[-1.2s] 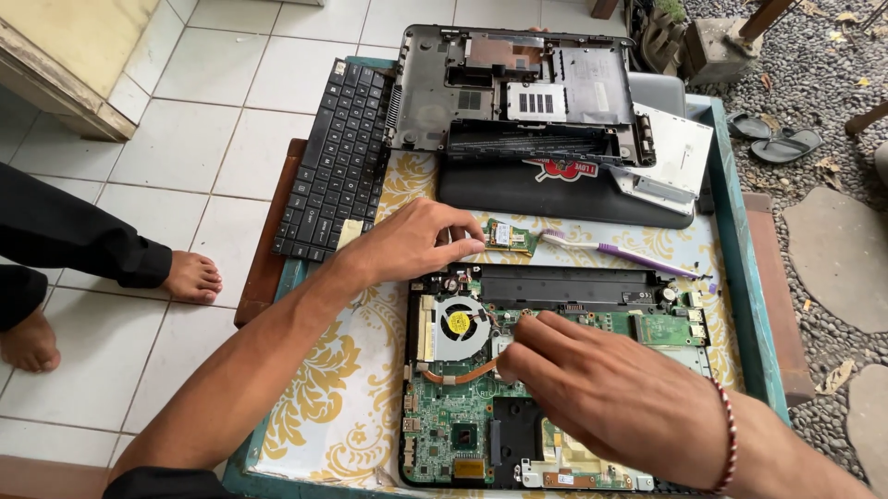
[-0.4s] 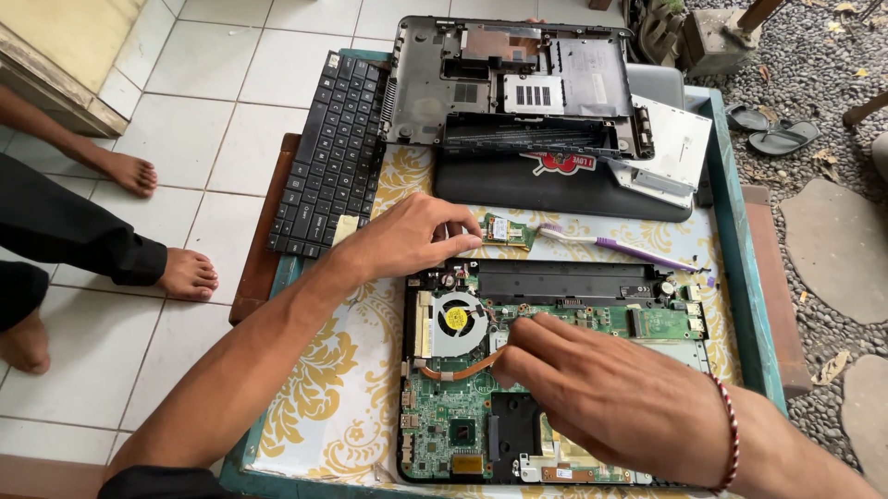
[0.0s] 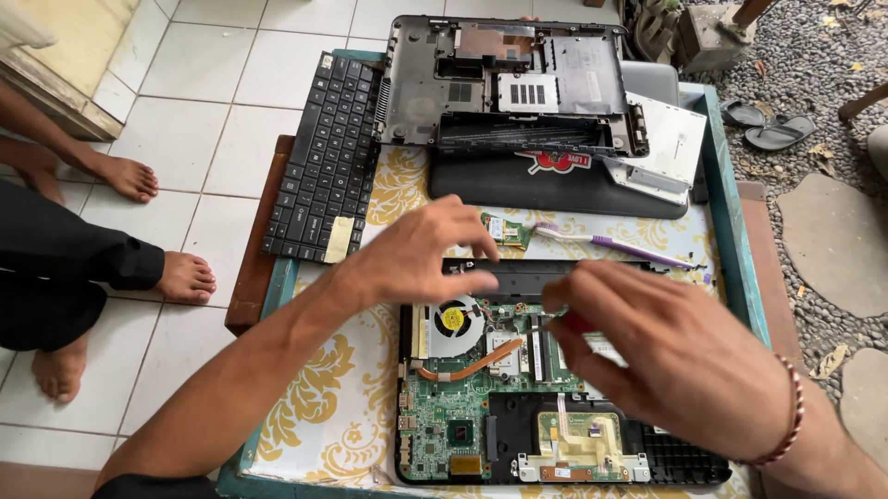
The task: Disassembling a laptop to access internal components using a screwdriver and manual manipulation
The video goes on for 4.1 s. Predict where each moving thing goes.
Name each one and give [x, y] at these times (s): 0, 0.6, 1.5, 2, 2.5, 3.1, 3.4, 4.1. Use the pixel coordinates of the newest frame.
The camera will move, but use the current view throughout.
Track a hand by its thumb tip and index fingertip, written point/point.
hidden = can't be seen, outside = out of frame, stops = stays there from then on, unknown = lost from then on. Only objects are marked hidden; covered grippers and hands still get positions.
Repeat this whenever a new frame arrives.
cooling fan and copper heatsink assembly: [454, 328] [513, 344] [490, 324] [493, 281] [485, 276] [478, 250] stops
red-handled screwdriver: [574, 323] [584, 302] [595, 278] [601, 261] [600, 259] [593, 257] [597, 241] [603, 242]
left hand: [492, 288]/[488, 265] [475, 363]/[463, 364] [490, 322]/[470, 329] [494, 263]/[472, 266] [493, 247]/[478, 248] [475, 203]/[466, 214] [469, 193]/[460, 207] [474, 199]/[465, 215]
right hand: [555, 335]/[558, 319] [565, 309]/[566, 297] [573, 287]/[580, 272] [579, 266]/[589, 249] [581, 267]/[588, 247] [567, 269]/[574, 254] [561, 251]/[586, 220] [559, 239]/[582, 225]

